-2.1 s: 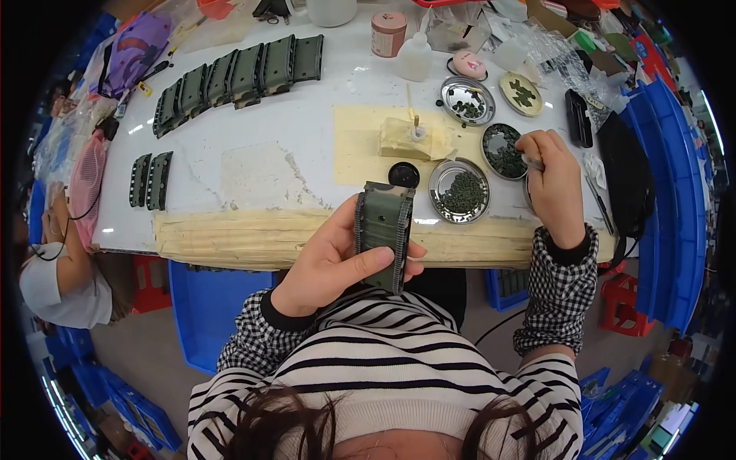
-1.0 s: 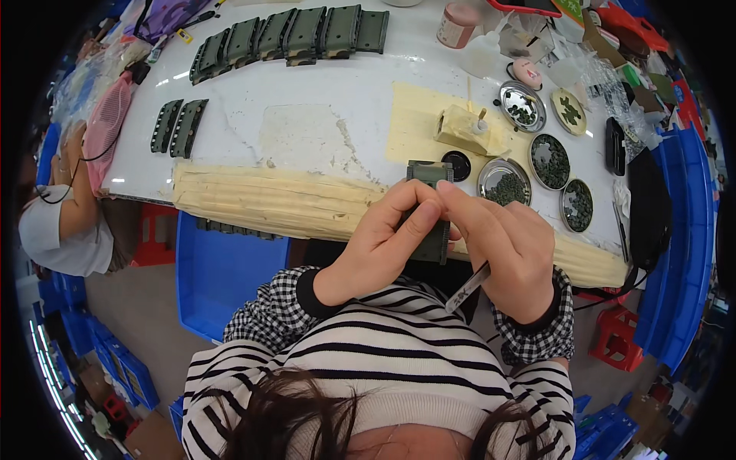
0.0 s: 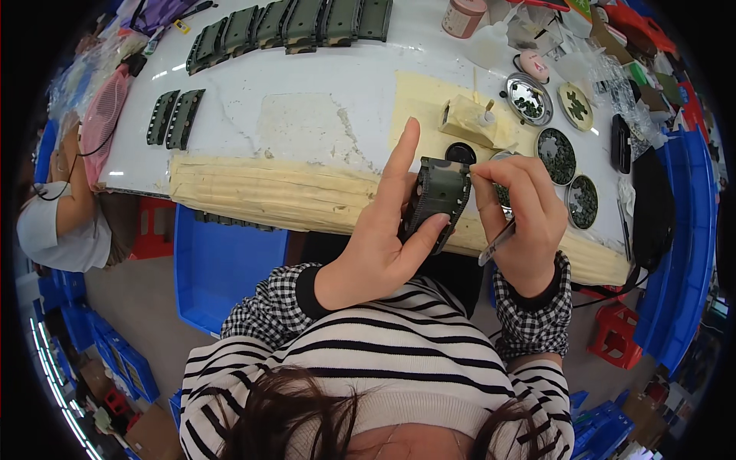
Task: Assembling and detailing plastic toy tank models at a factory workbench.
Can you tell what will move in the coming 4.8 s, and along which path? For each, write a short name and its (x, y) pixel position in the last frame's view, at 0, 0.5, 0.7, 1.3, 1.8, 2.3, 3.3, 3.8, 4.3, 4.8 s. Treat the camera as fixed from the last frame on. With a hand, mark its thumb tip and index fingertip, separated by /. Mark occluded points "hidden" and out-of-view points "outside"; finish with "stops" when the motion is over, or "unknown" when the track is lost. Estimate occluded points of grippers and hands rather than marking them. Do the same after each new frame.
green camouflage tank hull: (438, 204) (439, 206) (439, 207) (438, 207) (437, 215) (438, 222) (430, 200) (437, 203) (440, 204) (447, 199)
metal tweezers: (498, 242) (491, 260) (486, 268) (594, 199) (584, 199) (453, 258) (475, 250) (469, 249) (468, 263) (523, 238)
left hand: (434, 219)/(405, 127) (439, 225)/(430, 140) (439, 223)/(430, 142) (441, 218)/(430, 140) (443, 219)/(453, 183) (439, 194)/(453, 213) (433, 215)/(415, 131) (429, 219)/(440, 144) (427, 226)/(439, 150) (435, 221)/(446, 143)
right hand: (478, 179)/(487, 169) (479, 196)/(480, 177) (474, 202)/(478, 175) (579, 194)/(587, 195) (587, 202)/(591, 196) (449, 213)/(460, 201) (463, 189)/(469, 177) (464, 192)/(463, 168) (457, 202)/(459, 176) (469, 200)/(472, 171)

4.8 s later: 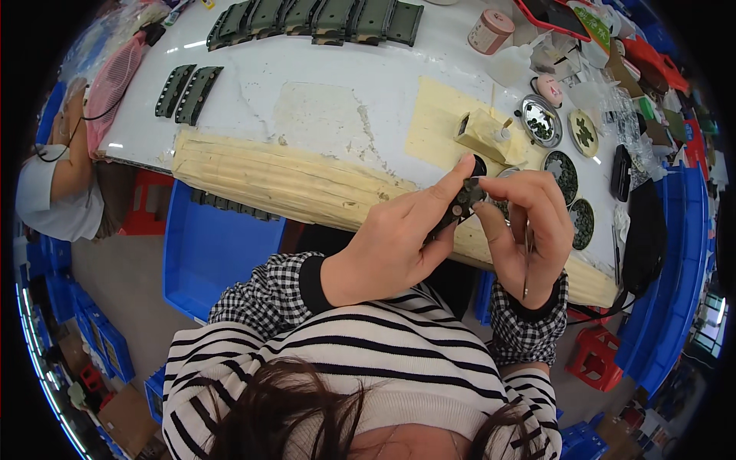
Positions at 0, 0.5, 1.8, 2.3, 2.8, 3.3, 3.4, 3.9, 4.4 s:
green camouflage tank hull: (459, 206) (435, 201) (419, 200) (423, 217) (424, 220) (427, 199) (427, 193) (433, 200) (432, 200)
metal tweezers: (528, 251) (566, 234) (525, 153) (574, 211) (571, 209) (568, 185) (568, 189) (566, 212) (564, 213)
thin glue applicator needle: (506, 124) (506, 124) (508, 119) (506, 163) (501, 161) (526, 131) (513, 132) (500, 169) (495, 170)
left hand: (443, 226)/(467, 152) (437, 212)/(449, 158) (420, 172)/(443, 153) (417, 180)/(458, 167) (416, 184)/(458, 170) (418, 162)/(451, 146) (419, 159)/(445, 139) (450, 220)/(434, 131) (451, 223)/(431, 130)
right hand: (480, 209)/(488, 182) (531, 180)/(536, 162) (510, 135)/(515, 121) (532, 160)/(517, 148) (529, 159)/(508, 149) (538, 136)/(538, 132) (522, 135)/(527, 130) (527, 163)/(511, 152) (520, 161)/(506, 155)

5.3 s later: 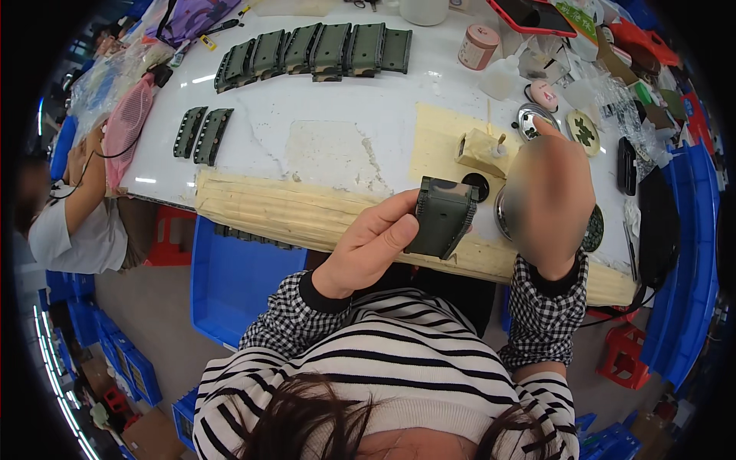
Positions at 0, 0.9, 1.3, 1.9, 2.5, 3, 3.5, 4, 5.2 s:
green camouflage tank hull: (442, 217) (232, 143) stops
green camouflage tank hull: (365, 48) (365, 48) (366, 55) (383, 223) (419, 227) (457, 239) (453, 243) (453, 247) (411, 213)
metal tweezers: hidden hidden hidden (563, 233) (552, 227) (547, 286) (523, 287) (518, 287) (530, 204)
left hand: (407, 214)/(442, 188) (314, 79)/(288, 75) (386, 35)/(364, 25) (374, 196)/(390, 164) (418, 205)/(434, 206) (468, 213)/(470, 239) (455, 203)/(467, 230) (449, 202)/(468, 233) (417, 207)/(422, 172)
right hand: (529, 159)/(534, 126) (549, 207)/(551, 191) (628, 256)/(586, 216) (532, 222)/(531, 209) (525, 215)/(525, 209) (494, 274)/(501, 242) (479, 284)/(487, 245) (470, 280)/(479, 242) (497, 189)/(491, 184)

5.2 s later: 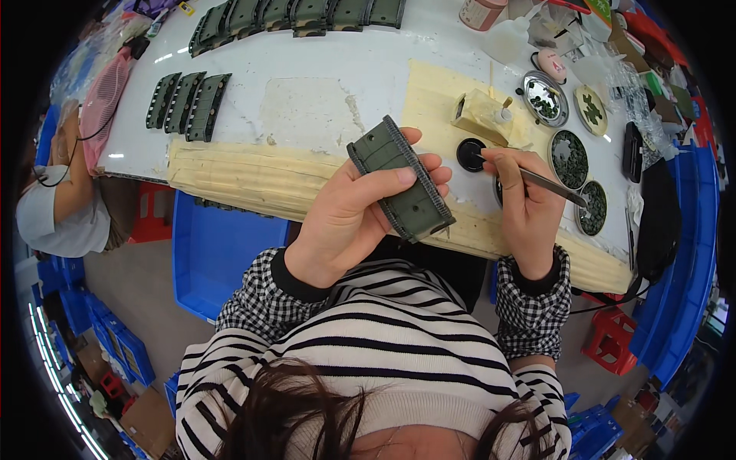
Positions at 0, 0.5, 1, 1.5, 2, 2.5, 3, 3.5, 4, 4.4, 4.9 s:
green camouflage tank hull: (400, 179) (389, 166) (399, 170) (398, 172) (396, 174) (398, 176) (403, 180) (394, 115) (384, 88) (408, 132) (414, 138)
metal tweezers: (535, 178) (569, 226) (541, 238) (538, 238) (528, 244) (521, 263) (517, 288) (561, 280) (551, 274) (521, 282) (512, 265)
left hand: (408, 173)/(414, 134) (388, 153)/(396, 127) (398, 156)/(407, 133) (398, 158)/(407, 134) (397, 161)/(403, 136) (399, 165)/(408, 135) (401, 169)/(418, 135) (323, 90)/(405, 85) (326, 70)/(409, 86) (352, 87)/(414, 107) (362, 96)/(431, 106)
right hand: (499, 159)/(492, 152) (531, 196)/(509, 185) (505, 219)/(483, 203) (501, 216)/(480, 202) (488, 216)/(474, 206) (477, 236)/(473, 219) (463, 276)/(473, 238) (557, 304)/(529, 237) (536, 286)/(518, 226) (459, 272)/(477, 218) (454, 251)/(470, 199)

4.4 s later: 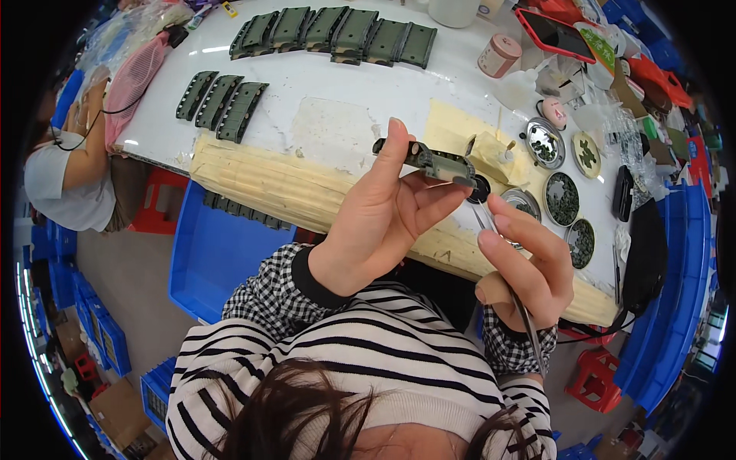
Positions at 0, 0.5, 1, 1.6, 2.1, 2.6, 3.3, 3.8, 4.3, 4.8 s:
green camouflage tank hull: (428, 162) (431, 168) (432, 171) (433, 177) (440, 178) (430, 173) (430, 172) (423, 180) (428, 200) (461, 230)
metal tweezers: (513, 292) (505, 279) (504, 279) (496, 286) (507, 296) (506, 292) (503, 291) (578, 255) (545, 240) (545, 259)
left hand: (388, 118)/(434, 142) (394, 127)/(447, 143) (393, 129)/(448, 146) (388, 142)/(439, 151) (388, 139)/(441, 137) (409, 155)/(432, 105) (407, 148)/(430, 107) (409, 161)/(422, 117) (429, 200)/(433, 152) (464, 206)/(474, 224)
right hand: (460, 284)/(479, 237) (456, 266)/(474, 221) (456, 265)/(475, 220) (454, 262)/(469, 225) (460, 276)/(474, 233) (455, 280)/(474, 238) (457, 268)/(469, 232) (559, 236)/(549, 221) (520, 224)/(521, 218) (506, 238)/(505, 221)

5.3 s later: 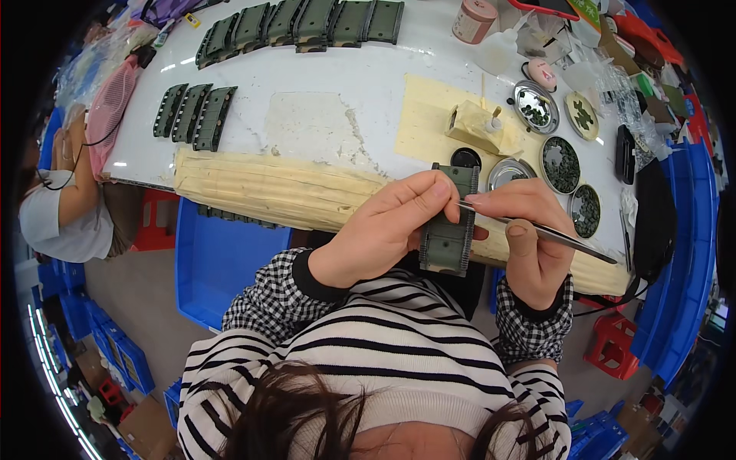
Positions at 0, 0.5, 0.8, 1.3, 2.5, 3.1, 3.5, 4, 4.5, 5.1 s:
green camouflage tank hull: (449, 220) (448, 218) (446, 214) (448, 213) (392, 168) (407, 159) stops
metal tweezers: (538, 230) (536, 232) (527, 237) (526, 235) (524, 185) (514, 249) (510, 249) (498, 272) (497, 279) (497, 279)
left hand: (439, 178)/(451, 214) (438, 178)/(454, 211) (436, 174)/(457, 202) (433, 174)/(460, 200) (353, 137)/(384, 111) (371, 137)/(390, 114) (371, 138)/(385, 113) (369, 138)/(388, 105) stops
right hand: (499, 221)/(486, 202) (492, 220)/(480, 201) (478, 225)/(473, 200) (475, 223)/(475, 199) (493, 167)/(486, 163) (483, 232)/(460, 210) (474, 228)/(457, 208) (456, 244)/(450, 216) (455, 258)/(453, 223) (454, 259)/(453, 221)

